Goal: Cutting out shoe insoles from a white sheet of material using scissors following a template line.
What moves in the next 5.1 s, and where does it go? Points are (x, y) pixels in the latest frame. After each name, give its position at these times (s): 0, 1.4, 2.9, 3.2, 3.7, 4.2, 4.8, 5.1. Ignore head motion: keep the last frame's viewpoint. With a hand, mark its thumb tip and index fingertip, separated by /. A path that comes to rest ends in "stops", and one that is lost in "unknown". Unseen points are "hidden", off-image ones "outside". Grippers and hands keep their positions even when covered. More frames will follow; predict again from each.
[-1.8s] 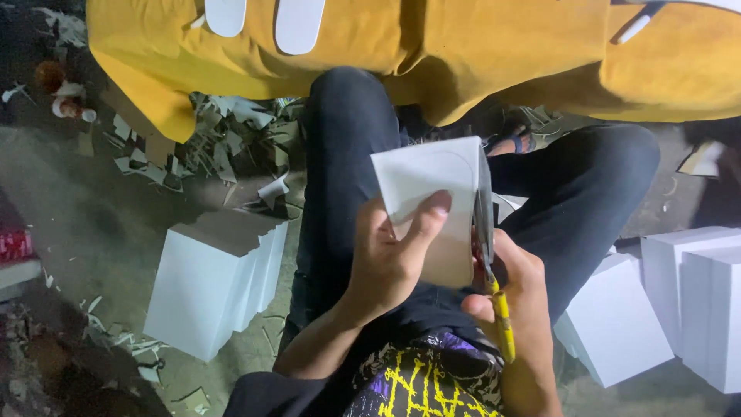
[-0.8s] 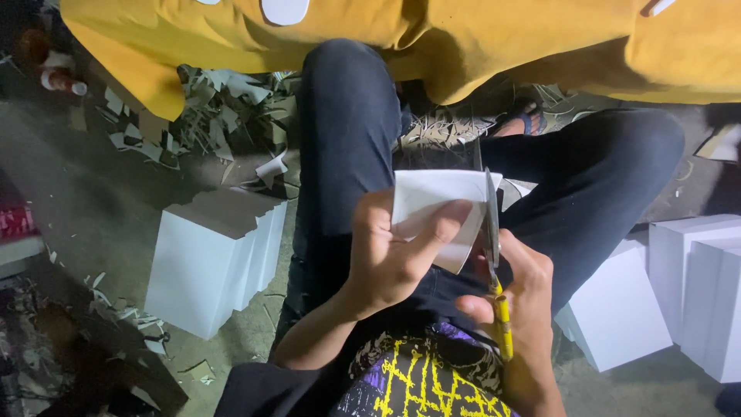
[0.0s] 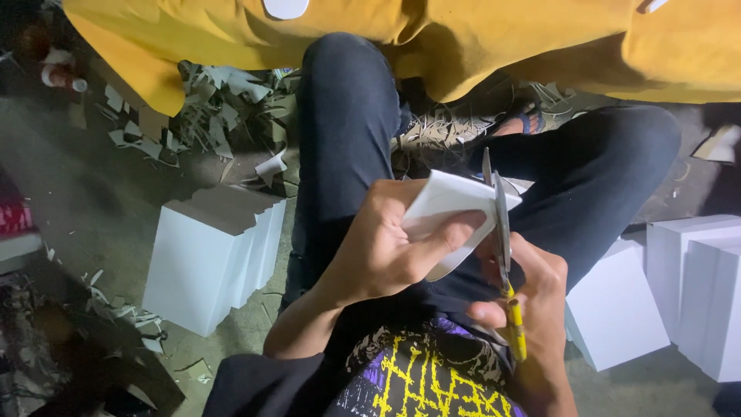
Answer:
white insole sheet: (449, 214) (517, 192) (463, 207) (470, 211) (440, 187) (411, 171) (410, 123) (428, 127)
yellow and red handled scissors: (505, 269) (555, 269) (553, 291) (557, 298) (554, 300) (532, 306) (534, 293) (536, 293)
left hand: (472, 228)/(490, 208) (461, 274)/(491, 270) (571, 244)/(549, 233) (573, 257)/(545, 258) (561, 275)/(530, 200) (491, 236)/(448, 186) (501, 245)/(462, 178) (506, 241)/(494, 215)
right hand: (469, 307)/(473, 262) (514, 308)/(521, 267) (521, 345)/(515, 300) (523, 347)/(526, 307) (514, 342)/(515, 297) (490, 338)/(499, 296) (485, 327)/(506, 283) (489, 331)/(511, 274)

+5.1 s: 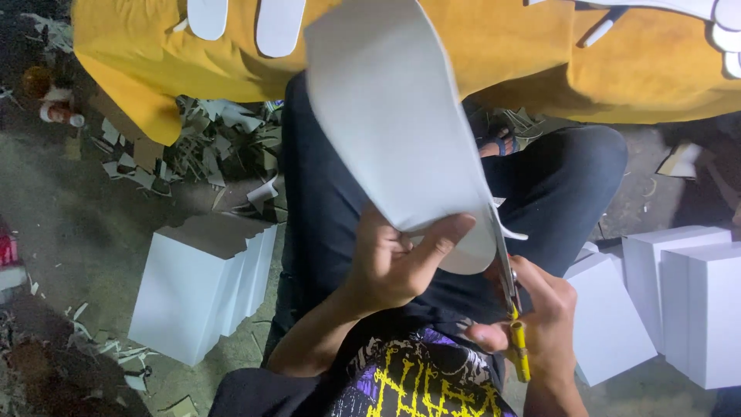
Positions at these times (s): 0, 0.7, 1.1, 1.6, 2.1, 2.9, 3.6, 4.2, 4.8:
white insole sheet: (399, 139) (433, 141) (438, 133) (424, 140) (457, 161) (450, 168) (445, 169) (477, 189) (470, 182)
yellow and red handled scissors: (509, 290) (498, 296) (498, 302) (487, 305) (482, 295) (493, 284) (509, 271) (513, 284) (518, 295)
left hand: (471, 233)/(461, 213) (435, 183)/(429, 154) (451, 223)/(428, 193) (436, 225)/(401, 189) (453, 237)/(438, 187) (453, 257)/(441, 224) (484, 230)/(457, 189) (501, 246)/(489, 217) (487, 242)/(483, 216)
right hand: (467, 326)/(488, 276) (456, 327)/(479, 294) (459, 335)/(470, 278) (447, 339)/(468, 306) (430, 361)/(451, 287) (447, 359)/(459, 285) (481, 356)/(463, 273) (460, 341)/(472, 268) (470, 338)/(480, 282)

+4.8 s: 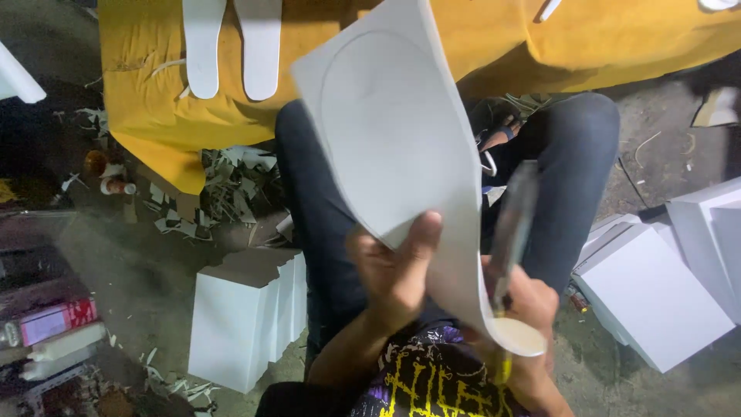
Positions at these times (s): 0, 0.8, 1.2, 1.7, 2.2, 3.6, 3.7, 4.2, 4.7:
white insole sheet: (411, 174) (385, 197) (356, 180) (366, 188) (375, 206) (378, 263) (380, 250) (380, 218) (343, 232)
yellow and red handled scissors: (505, 276) (454, 220) (449, 241) (460, 250) (470, 252) (485, 266) (485, 264) (463, 250) (468, 261)
left hand: (435, 225)/(432, 203) (396, 209)/(395, 198) (370, 188)/(369, 178) (366, 191)/(372, 186) (378, 210)/(389, 200) (400, 243)/(404, 245) (377, 243)/(413, 238) (420, 295)/(424, 242) (413, 219)/(455, 217)
right hand: (459, 323)/(470, 269) (422, 234)/(440, 247) (424, 270)/(435, 255) (424, 273)/(451, 266) (432, 285)/(460, 257) (452, 304)/(461, 244) (450, 300)/(464, 251) (425, 275)/(443, 249) (427, 282)/(446, 247)

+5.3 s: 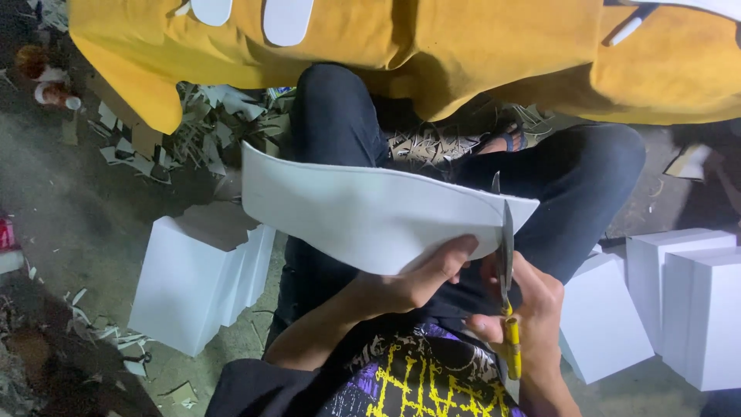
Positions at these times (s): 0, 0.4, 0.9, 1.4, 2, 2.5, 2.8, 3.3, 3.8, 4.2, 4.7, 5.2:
white insole sheet: (376, 215) (375, 207) (372, 175) (364, 149) (341, 129) (364, 127) (406, 138) (400, 138) (388, 131) (425, 146) (441, 142) (446, 171)
left hand: (466, 267)/(483, 249) (455, 259)/(475, 242) (436, 235)/(435, 221) (439, 245)/(452, 230) (448, 223)/(422, 204) (437, 221)/(429, 200) (445, 237)/(444, 218) (449, 229)/(433, 217) (446, 235)/(440, 211) (453, 235)/(450, 225) (441, 228)/(427, 245) (458, 217)/(446, 229)
right hand: (468, 314)/(480, 285) (470, 321)/(480, 287) (458, 317)/(482, 295) (460, 318)/(477, 291) (462, 317)/(478, 271) (460, 304)/(497, 281) (464, 306)/(497, 266) (471, 326)/(492, 258) (463, 310)/(492, 272) (465, 314)/(495, 255) (472, 328)/(495, 272) (467, 329)/(482, 262)

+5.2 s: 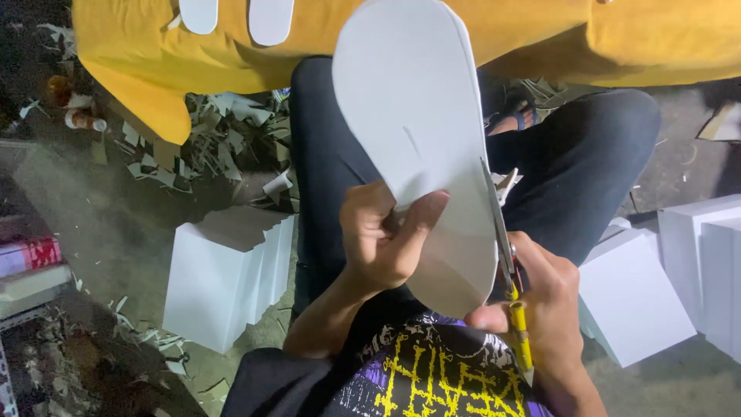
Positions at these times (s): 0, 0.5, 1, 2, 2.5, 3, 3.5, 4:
white insole sheet: (426, 156) (446, 163) (450, 163) (474, 191) (479, 195) (481, 190) (476, 219) (454, 140)
yellow and red handled scissors: (509, 272) (510, 271) (515, 266) (518, 254) (523, 242) (531, 242) (526, 243) (548, 170)
left hand: (440, 202)/(433, 216) (456, 208)/(451, 220) (463, 215)/(465, 208) (486, 169)/(491, 184) (500, 190)/(493, 212) (494, 189)/(501, 178) (489, 183)/(496, 177) (445, 117)/(454, 77)
right hand: (466, 316)/(485, 248) (473, 320)/(482, 261) (466, 308)/(496, 272) (463, 293)/(504, 248) (472, 300)/(505, 239) (475, 286)/(514, 253) (474, 304)/(501, 230) (540, 164)/(515, 189)

